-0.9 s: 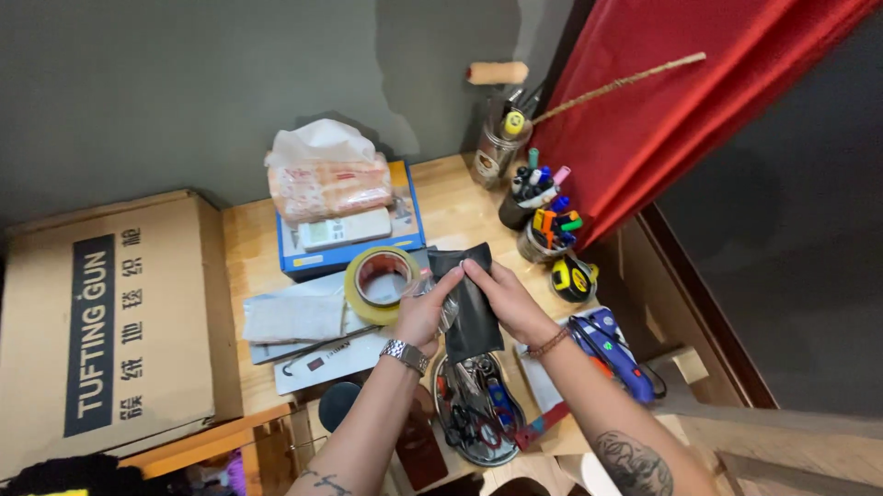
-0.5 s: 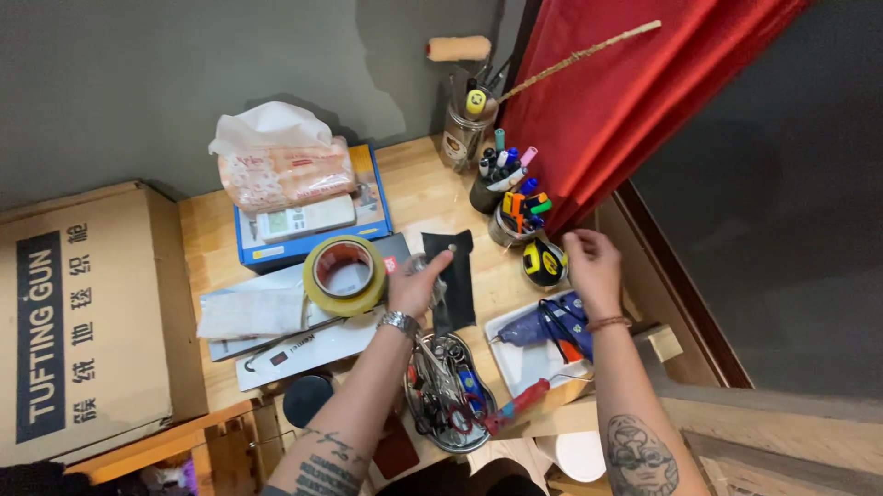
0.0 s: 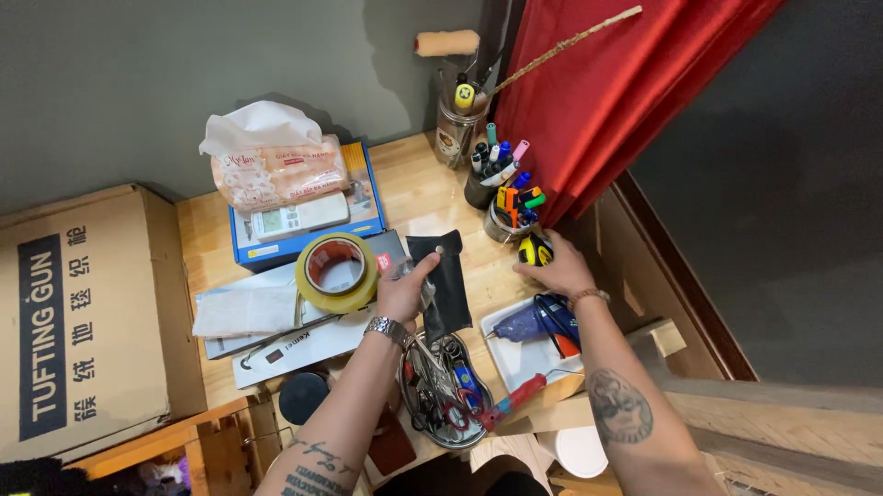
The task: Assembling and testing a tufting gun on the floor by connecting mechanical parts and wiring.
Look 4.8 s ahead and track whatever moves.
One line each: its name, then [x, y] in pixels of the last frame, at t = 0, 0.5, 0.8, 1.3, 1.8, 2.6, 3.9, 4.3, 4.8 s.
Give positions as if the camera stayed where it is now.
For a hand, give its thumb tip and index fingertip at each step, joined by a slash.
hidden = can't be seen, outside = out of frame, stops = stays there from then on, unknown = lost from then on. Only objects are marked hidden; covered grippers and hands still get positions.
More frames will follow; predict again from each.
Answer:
black snap pouch with small plastic bag: [440, 284] [434, 287] [421, 289] [247, 275] [192, 353] [246, 328] [255, 357] hidden hidden
yellow and black tape measure: [535, 251] [537, 251] [533, 255] [456, 283] [420, 377] [405, 383] [433, 389] [433, 389] hidden
left hand: [436, 256]/[423, 265] [436, 257]/[424, 266] [424, 254]/[412, 264] [224, 241]/[227, 248] [187, 299]/[185, 318] [239, 291]/[214, 294] [378, 353]/[389, 343] outside outside
right hand: [512, 266]/[544, 234] [517, 270]/[547, 233] [515, 275]/[545, 236] [443, 318]/[454, 256] [429, 407]/[396, 352] [352, 416]/[361, 367] outside outside outside

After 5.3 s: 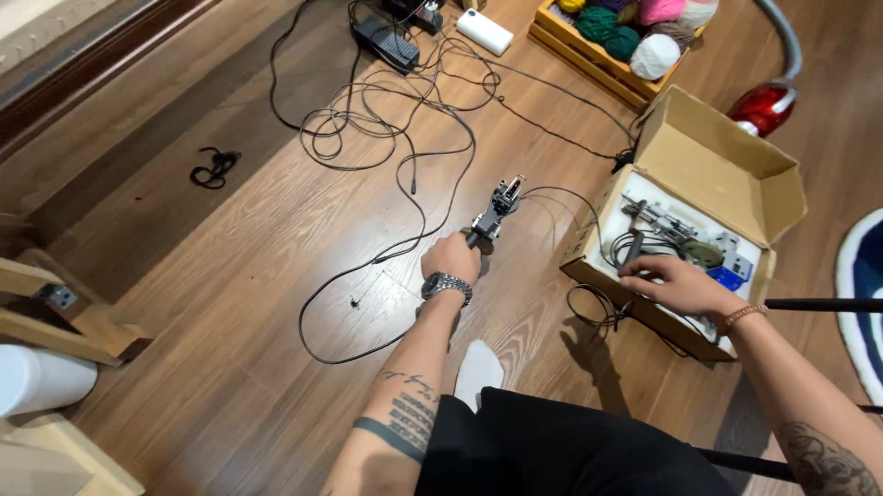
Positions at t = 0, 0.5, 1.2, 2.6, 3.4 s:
metal tufting gun with blue handle: [490, 220] [373, 273] [214, 338] [356, 290] hidden
left hand: [477, 250]/[464, 252] [312, 331]/[303, 331] [183, 385]/[166, 398] [364, 283]/[339, 260] [519, 147]/[499, 139]
right hand: [623, 281]/[617, 279] [489, 338]/[484, 317] [476, 318]/[475, 310] [679, 204]/[676, 206] [774, 94]/[786, 109]

